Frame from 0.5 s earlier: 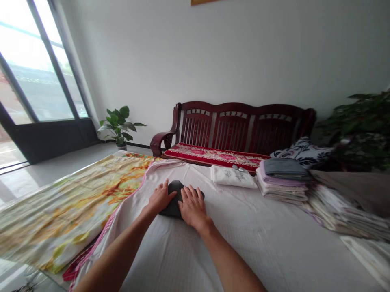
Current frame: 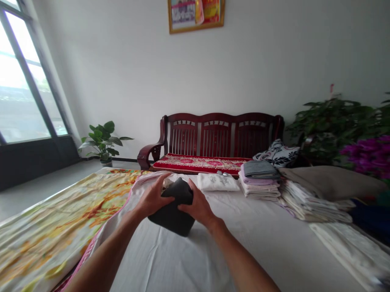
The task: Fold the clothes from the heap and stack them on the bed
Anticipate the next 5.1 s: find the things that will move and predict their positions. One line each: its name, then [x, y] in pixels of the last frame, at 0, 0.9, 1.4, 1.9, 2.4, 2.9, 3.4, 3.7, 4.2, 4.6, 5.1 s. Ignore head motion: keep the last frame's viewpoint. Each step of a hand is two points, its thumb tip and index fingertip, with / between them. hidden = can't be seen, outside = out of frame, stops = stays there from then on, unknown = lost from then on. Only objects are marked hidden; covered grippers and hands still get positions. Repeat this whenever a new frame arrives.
dark gray garment with lace trim: [174, 208] [221, 205] [209, 216] [208, 216] [211, 218] [219, 167] [223, 168] [223, 173] stops
left hand: [172, 197]/[172, 174] [198, 197]/[211, 206] [203, 205]/[201, 199] [201, 205]/[198, 202] [204, 205]/[204, 204] [198, 200]/[200, 198] [202, 204]/[203, 202] [202, 205]/[202, 203] [200, 205]/[199, 203] [197, 217]/[197, 206] [173, 214]/[172, 204]
right hand: [179, 208]/[186, 181] [228, 195]/[212, 201] [216, 202]/[208, 204] [214, 208]/[209, 206] [219, 211]/[212, 209] [225, 170]/[225, 168] [221, 173]/[223, 173] [221, 175]/[222, 177] [218, 186]/[221, 186] [227, 222]/[224, 211] [235, 227]/[231, 215]

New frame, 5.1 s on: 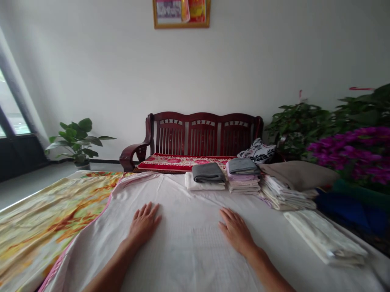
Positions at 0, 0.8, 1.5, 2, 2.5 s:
cream white garment: [323, 235] [323, 235] [285, 212] [193, 229] [196, 231]
left hand: [159, 216]/[158, 205] [152, 214]/[150, 205] [152, 214]/[151, 206] [162, 210]/[167, 211] [189, 235]/[192, 216]
right hand: [221, 223]/[218, 211] [280, 215]/[279, 206] [300, 210]/[293, 205] [233, 212]/[232, 212] [206, 222]/[203, 215]

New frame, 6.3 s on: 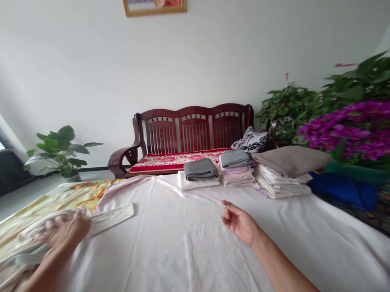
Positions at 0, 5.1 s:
cream white garment: [52, 225] [25, 266]
right hand: [226, 207]/[225, 202] [235, 196]/[231, 194]

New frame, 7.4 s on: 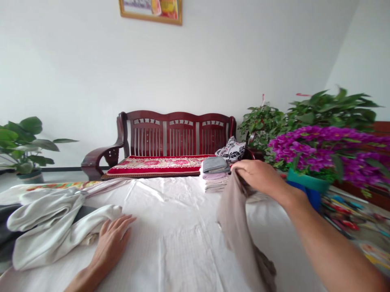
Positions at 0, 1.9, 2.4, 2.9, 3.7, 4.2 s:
taupe brown top: [239, 223] [104, 184] outside outside outside outside
blue-gray garment: [215, 165] [215, 165] [215, 165] [215, 165] [213, 164] [211, 155]
left hand: [130, 228]/[136, 220] [76, 142]/[88, 144] outside [35, 211]/[29, 207] [125, 219]/[128, 212] [132, 214]/[136, 207]
right hand: [240, 168]/[234, 170] [201, 203]/[200, 197] [198, 216]/[194, 214] [198, 219]/[192, 220] [223, 166]/[222, 167] [214, 150]/[210, 150]

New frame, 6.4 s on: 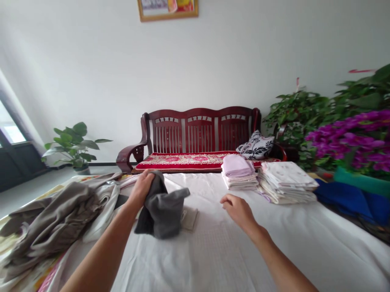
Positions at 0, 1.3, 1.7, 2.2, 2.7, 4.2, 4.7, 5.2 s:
blue-gray garment: [163, 209] [119, 187] [111, 190] stops
lilac top: [237, 165] [237, 165] [237, 165] [234, 161] [204, 203] [164, 220] [164, 206] [121, 184]
left hand: [154, 175]/[156, 174] [124, 186]/[119, 183] [153, 212]/[154, 202] [152, 212]/[155, 206] [196, 196]/[194, 190] [142, 177]/[149, 178] [146, 175]/[144, 176] [89, 187]/[88, 191]
right hand: [226, 204]/[221, 204] [225, 212]/[220, 212] [248, 171]/[245, 166] [246, 162]/[243, 163] [195, 177]/[188, 180] [209, 192]/[208, 187] [213, 207]/[211, 205] [209, 211]/[207, 210]

